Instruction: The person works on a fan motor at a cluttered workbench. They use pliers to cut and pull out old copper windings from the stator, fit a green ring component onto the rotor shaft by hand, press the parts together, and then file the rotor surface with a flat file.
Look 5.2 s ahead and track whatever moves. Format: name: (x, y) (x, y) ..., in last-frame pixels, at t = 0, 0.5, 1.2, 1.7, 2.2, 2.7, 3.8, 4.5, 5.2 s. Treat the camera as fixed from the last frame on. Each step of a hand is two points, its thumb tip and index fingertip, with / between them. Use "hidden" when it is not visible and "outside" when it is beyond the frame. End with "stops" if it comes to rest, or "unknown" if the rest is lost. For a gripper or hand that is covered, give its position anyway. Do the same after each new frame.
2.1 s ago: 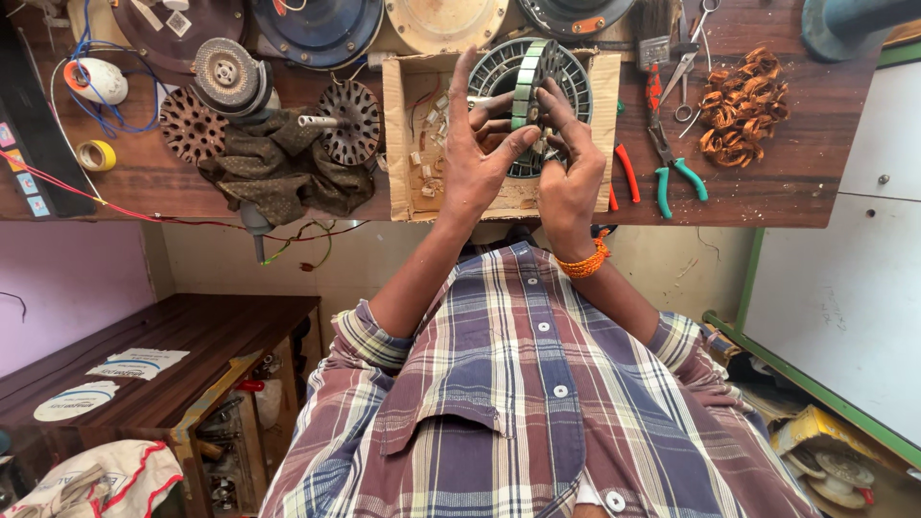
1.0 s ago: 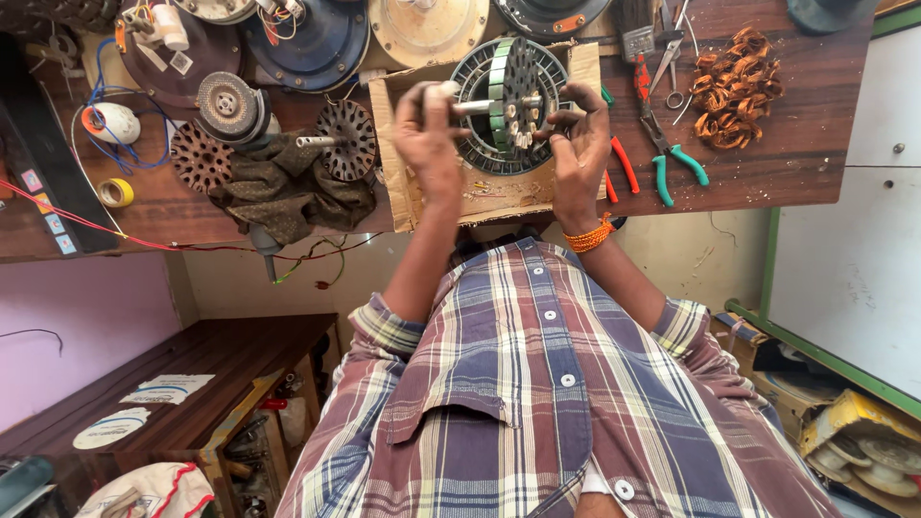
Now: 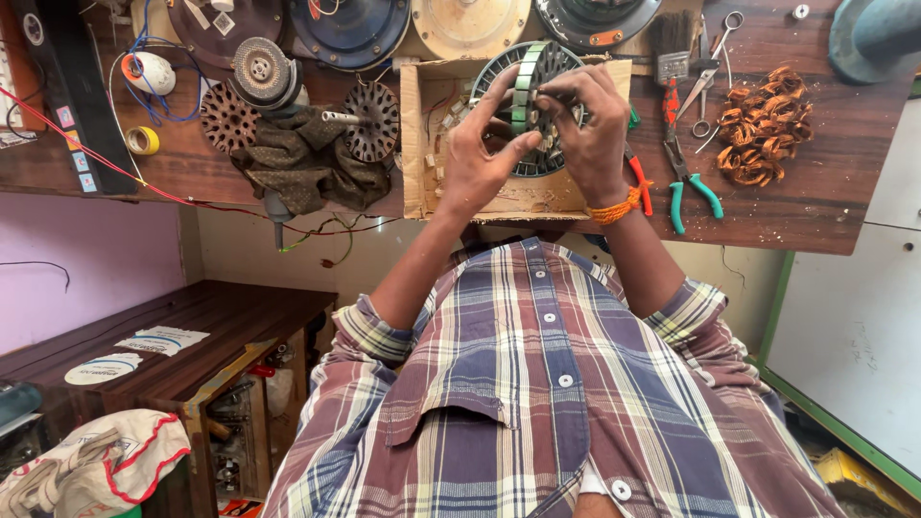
left hand: (542, 141)/(510, 66) (541, 145)/(512, 63) (544, 145)/(517, 68) (509, 87)/(520, 84) (497, 117)/(493, 105) (543, 149)/(508, 84) (542, 147)/(514, 67) (549, 152)/(519, 72) (545, 146)/(486, 55)
right hand: (539, 99)/(546, 90) (551, 148)/(545, 94) (565, 154)/(541, 95) (546, 145)/(575, 69) (547, 130)/(559, 86) (537, 112)/(546, 95) (572, 136)/(550, 87) (570, 174)/(550, 102) (560, 168)/(548, 91)

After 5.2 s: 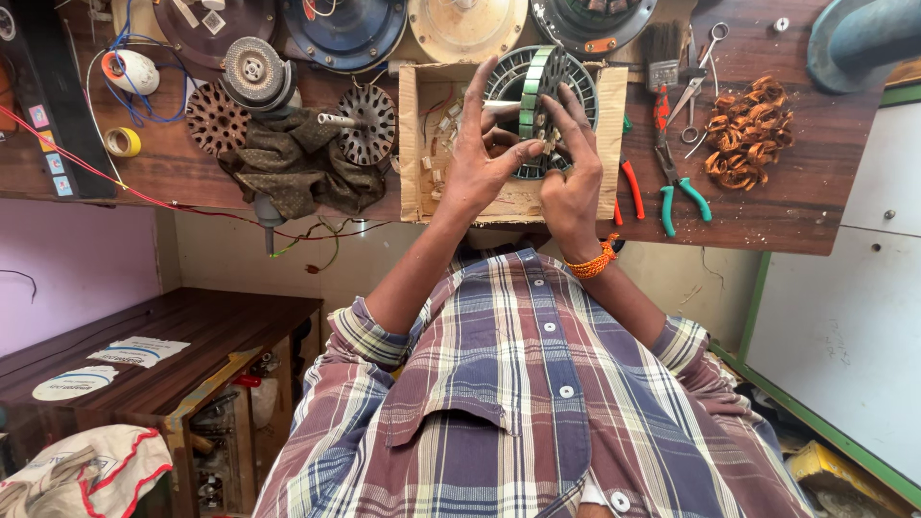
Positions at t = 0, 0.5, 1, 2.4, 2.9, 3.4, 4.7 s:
left hand: (543, 151)/(484, 61) (549, 149)/(481, 49) (517, 91)/(525, 80) (534, 153)/(507, 80) (539, 155)/(513, 78) (547, 157)/(522, 78) (499, 113)/(493, 107)
right hand: (557, 173)/(547, 97) (562, 162)/(547, 96) (544, 176)/(573, 96) (540, 110)/(542, 101) (548, 165)/(554, 106) (557, 169)/(545, 107) (556, 167)/(549, 101)

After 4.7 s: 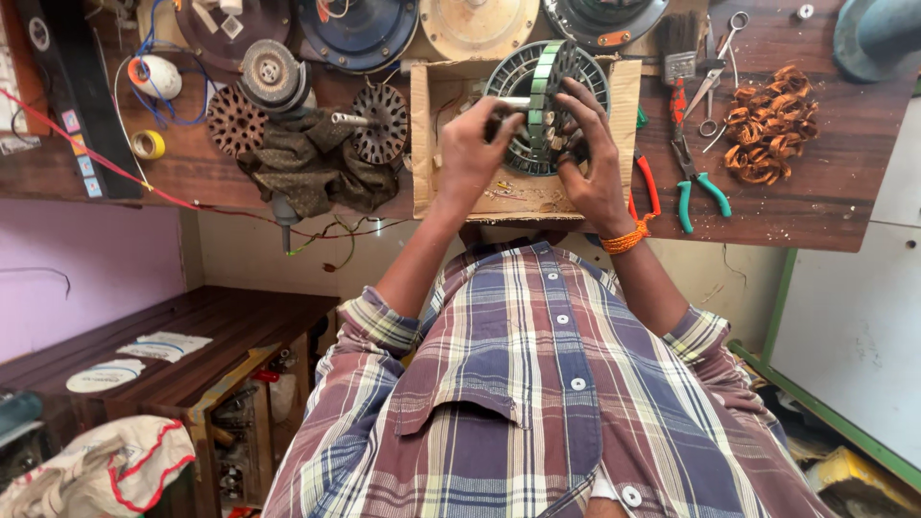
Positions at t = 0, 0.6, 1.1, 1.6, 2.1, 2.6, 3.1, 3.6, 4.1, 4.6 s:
left hand: (512, 109)/(505, 103) (557, 137)/(528, 76) (554, 142)/(529, 75) (558, 147)/(535, 82) (559, 146)/(534, 84) (559, 147)/(535, 90) (552, 150)/(529, 76) (528, 97)/(534, 91) (492, 109)/(489, 99) (535, 175)/(497, 107)
right hand: (569, 163)/(561, 96) (551, 102)/(558, 87) (563, 108)/(561, 94) (568, 163)/(563, 101) (577, 177)/(574, 94) (584, 170)/(565, 97) (587, 163)/(557, 103) (570, 120)/(585, 81) (576, 109)/(578, 105) (640, 223)/(635, 233)

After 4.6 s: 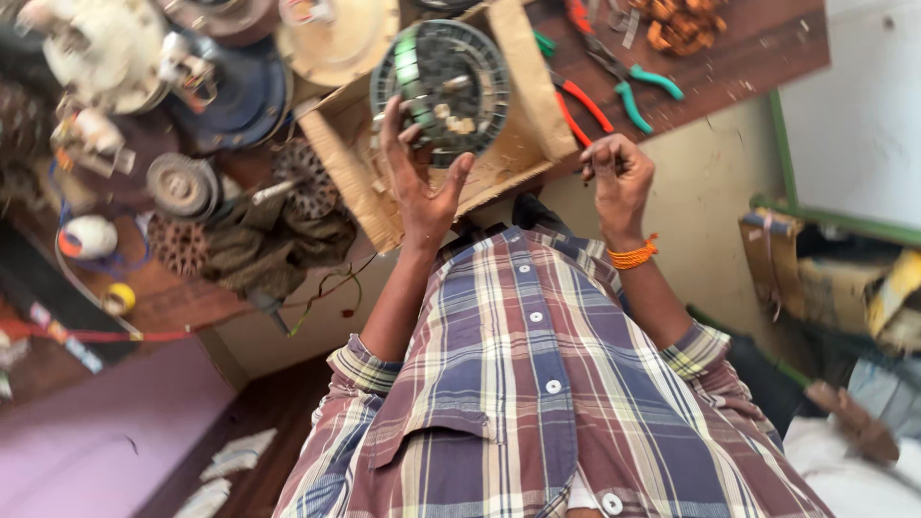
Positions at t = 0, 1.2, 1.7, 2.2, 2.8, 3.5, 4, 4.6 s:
green-rimmed fan stator with shaft: (427, 83) (412, 89) (425, 94) (437, 86) (435, 75) (426, 81) (421, 84) (391, 78)
left hand: (467, 155)/(398, 109) (408, 117)/(357, 58) (435, 124)/(379, 71) (452, 117)/(412, 56) (441, 108)/(394, 43) (433, 117)/(391, 64) (385, 98)/(388, 76) (347, 76)/(348, 60)
right hand: (595, 146)/(595, 157) (474, 484)/(508, 495) unknown

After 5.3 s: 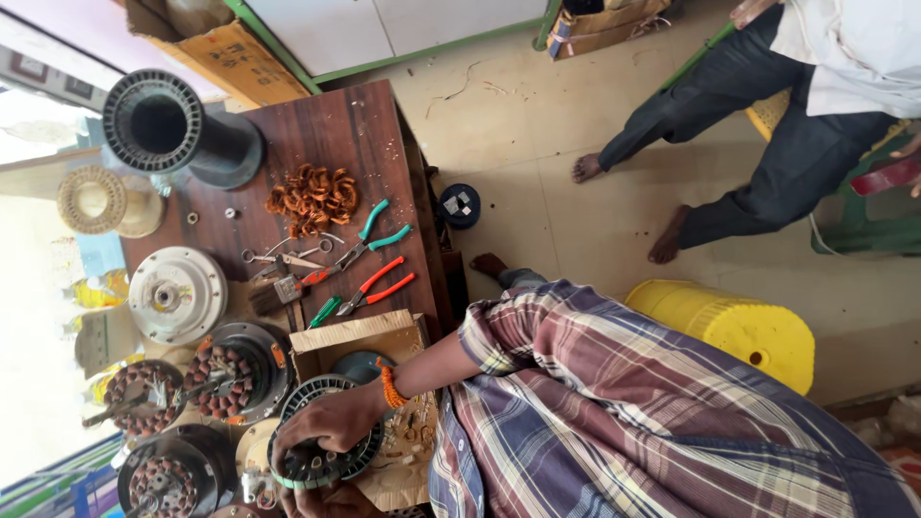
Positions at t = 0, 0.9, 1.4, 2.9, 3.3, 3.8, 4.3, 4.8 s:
green-rimmed fan stator with shaft: (317, 452) (311, 459) (327, 427) (320, 409) (319, 410) (327, 402) (326, 405) (320, 420)
left hand: (313, 468)/(291, 475) (327, 452)/(283, 475) (373, 405)/(323, 451) (352, 403)/(293, 431) (356, 398)/(293, 430) (326, 413)/(325, 401) (353, 414)/(342, 419) (364, 402)/(312, 439)
right hand: (326, 444)/(276, 463) (314, 457)/(271, 477) (343, 404)/(319, 412) (366, 386)/(317, 408) (365, 389)/(316, 409) (338, 401)/(302, 387) (328, 396)/(320, 392) (332, 418)/(318, 417)

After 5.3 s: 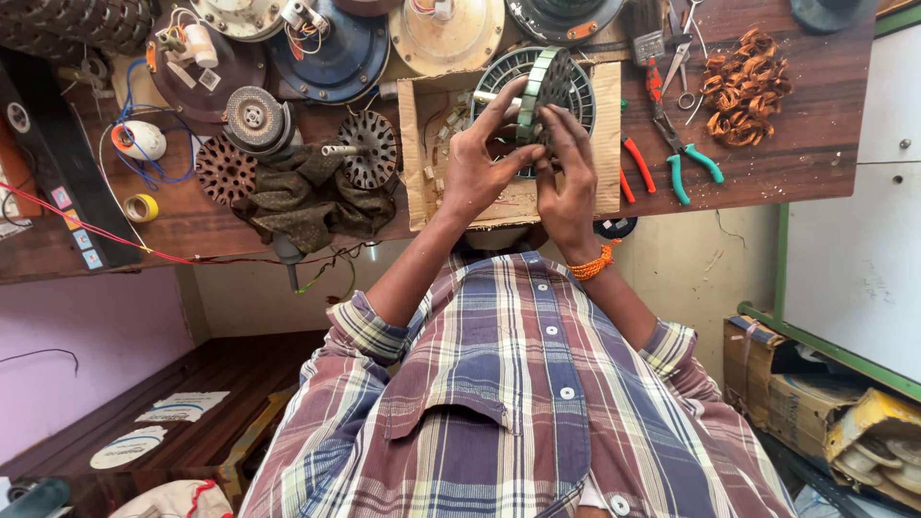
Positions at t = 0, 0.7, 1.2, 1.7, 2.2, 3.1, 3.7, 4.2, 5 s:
green-rimmed fan stator with shaft: (541, 99) (539, 102) (539, 107) (535, 105) (540, 99) (539, 105) (543, 109) (540, 104) (509, 124)
left hand: (538, 152)/(519, 77) (542, 148)/(520, 74) (489, 97)/(494, 91) (515, 140)/(503, 102) (541, 134)/(521, 75) (511, 110)/(520, 88) (488, 113)/(489, 98) (532, 143)/(494, 82) (484, 58)/(503, 54)
right hand: (544, 158)/(546, 112) (572, 161)/(545, 100) (560, 161)/(569, 108) (547, 131)/(547, 111) (549, 105)/(553, 95) (559, 165)/(546, 102) (612, 167)/(606, 149) (628, 183)/(618, 171) (656, 177)/(649, 167)

